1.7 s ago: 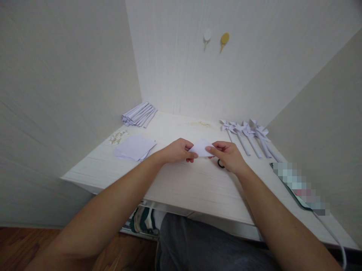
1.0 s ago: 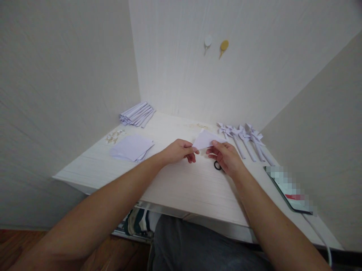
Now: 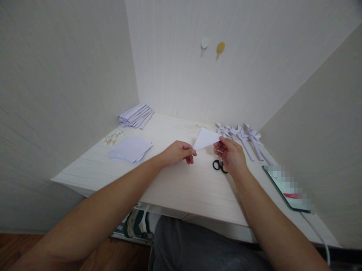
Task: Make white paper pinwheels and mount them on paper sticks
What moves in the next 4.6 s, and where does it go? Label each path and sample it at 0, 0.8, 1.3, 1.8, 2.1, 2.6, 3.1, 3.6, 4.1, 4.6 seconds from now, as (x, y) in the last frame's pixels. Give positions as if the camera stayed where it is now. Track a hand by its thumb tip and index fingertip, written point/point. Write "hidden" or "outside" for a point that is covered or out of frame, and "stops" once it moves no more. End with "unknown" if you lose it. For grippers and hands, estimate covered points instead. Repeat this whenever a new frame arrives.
creased white paper square: (205, 138) (195, 153) (198, 152) (194, 138) (192, 144) (195, 156) (189, 167) (189, 168) (191, 169) (196, 232)
black-handled scissors: (219, 162) (219, 162) (219, 162) (219, 162) (219, 162) (219, 162) (219, 162) (219, 162) (227, 166) (223, 191)
left hand: (196, 153)/(195, 157) (195, 148)/(191, 152) (195, 149)/(191, 153) (191, 141)/(186, 144) (190, 144)/(188, 144) (191, 156)/(191, 155) (197, 162)/(192, 167) (199, 161)/(193, 164) (201, 160)/(195, 163) (207, 210)/(197, 215)
right hand: (218, 137)/(218, 142) (208, 143)/(208, 150) (202, 149)/(205, 157) (199, 154)/(201, 159) (204, 151)/(206, 155) (206, 150)/(207, 153) (200, 155)/(201, 158) (200, 149)/(201, 155) (219, 164)/(226, 168) (214, 177)/(218, 174)

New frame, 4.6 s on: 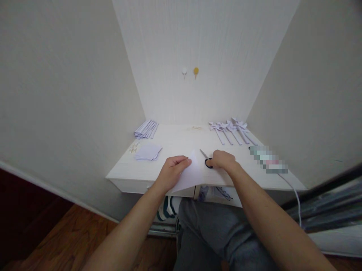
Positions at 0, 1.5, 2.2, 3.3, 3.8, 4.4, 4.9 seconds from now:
creased white paper square: (191, 172) (171, 181) (172, 183) (178, 178) (187, 160) (186, 162) (183, 160)
black-handled scissors: (207, 159) (174, 175) (175, 175) (189, 163) (200, 158) stops
left hand: (193, 160)/(191, 168) (173, 161)/(174, 168) (174, 162)/(174, 170) (175, 159)/(176, 164) (187, 175)/(182, 162) (185, 167)/(181, 164) (174, 160)/(175, 162)
right hand: (208, 159)/(212, 157) (174, 189)/(183, 186) (173, 186)/(186, 188) (185, 174)/(189, 174) (193, 163)/(196, 166) (193, 157)/(194, 168) (190, 166)/(194, 168)

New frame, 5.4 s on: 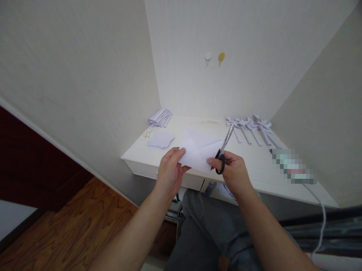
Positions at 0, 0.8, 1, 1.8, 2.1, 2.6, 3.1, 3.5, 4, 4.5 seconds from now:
creased white paper square: (199, 151) (193, 152) (192, 152) (161, 133) (166, 135) (204, 160) (199, 154) (199, 155) (211, 154) (207, 156)
black-handled scissors: (222, 152) (219, 154) (218, 155) (192, 185) (200, 174) (239, 151) (236, 152) (237, 154) (252, 147) (249, 149)
left hand: (187, 148)/(184, 151) (187, 158)/(186, 161) (183, 158)/(183, 162) (143, 145)/(146, 150) (153, 145)/(154, 149) (190, 162)/(190, 168) (192, 161)/(195, 161) (193, 161)/(195, 162) (201, 164)/(197, 168) (206, 169)/(201, 175)
right hand: (207, 160)/(211, 164) (203, 164)/(206, 168) (202, 163)/(206, 168) (176, 204)/(184, 205) (188, 186)/(191, 189) (219, 153)/(224, 156) (213, 156)/(218, 160) (213, 159)/(219, 161) (229, 150)/(234, 154) (225, 153)/(230, 157)

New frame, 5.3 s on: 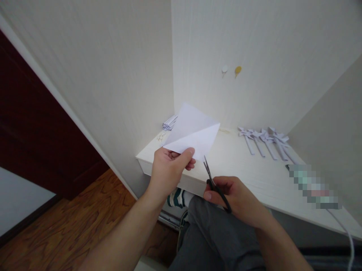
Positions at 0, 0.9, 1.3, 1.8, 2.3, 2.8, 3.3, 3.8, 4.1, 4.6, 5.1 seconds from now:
left hand: (197, 149)/(193, 151) (200, 152)/(197, 155) (201, 152)/(198, 156) (198, 153)/(195, 161) stops
right hand: (199, 200)/(208, 200) (200, 198)/(211, 199) (199, 196)/(210, 199) (200, 195)/(215, 201) (199, 192)/(214, 202) stops

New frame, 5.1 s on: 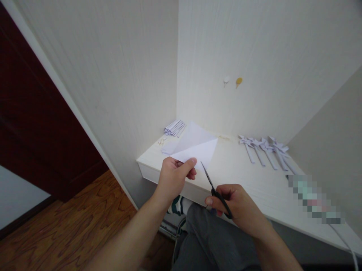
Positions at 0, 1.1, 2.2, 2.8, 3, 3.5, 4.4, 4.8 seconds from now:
creased white paper square: (195, 146) (196, 146) (204, 152) stops

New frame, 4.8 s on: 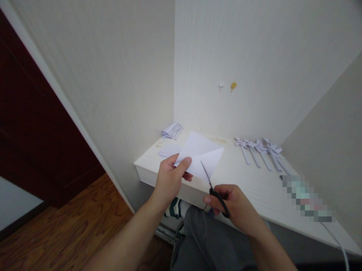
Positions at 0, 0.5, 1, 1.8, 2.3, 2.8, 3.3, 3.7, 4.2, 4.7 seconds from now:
creased white paper square: (199, 155) (199, 155) (199, 157) (199, 156) (190, 152) (201, 173) (214, 167) (215, 167) (205, 151) (201, 147)
black-handled scissors: (212, 189) (212, 189) (212, 190) (211, 189) (214, 204) (248, 172) (242, 175) (242, 175) (224, 180) (212, 191)
left hand: (193, 158)/(191, 166) (193, 157)/(190, 166) (193, 159)/(190, 168) (193, 160)/(191, 167) (186, 154)/(184, 155) (197, 175)/(192, 174) (213, 176)/(208, 176) (214, 177)/(212, 182) (204, 162)/(201, 166) (198, 158)/(194, 158)
right hand: (199, 199)/(214, 210) (199, 199)/(213, 210) (199, 200)/(213, 210) (199, 202)/(211, 210) (205, 219)/(220, 221) (225, 179)/(228, 173) (221, 178)/(227, 184) (221, 178)/(226, 186) (211, 185)/(211, 189) (199, 203)/(207, 205)

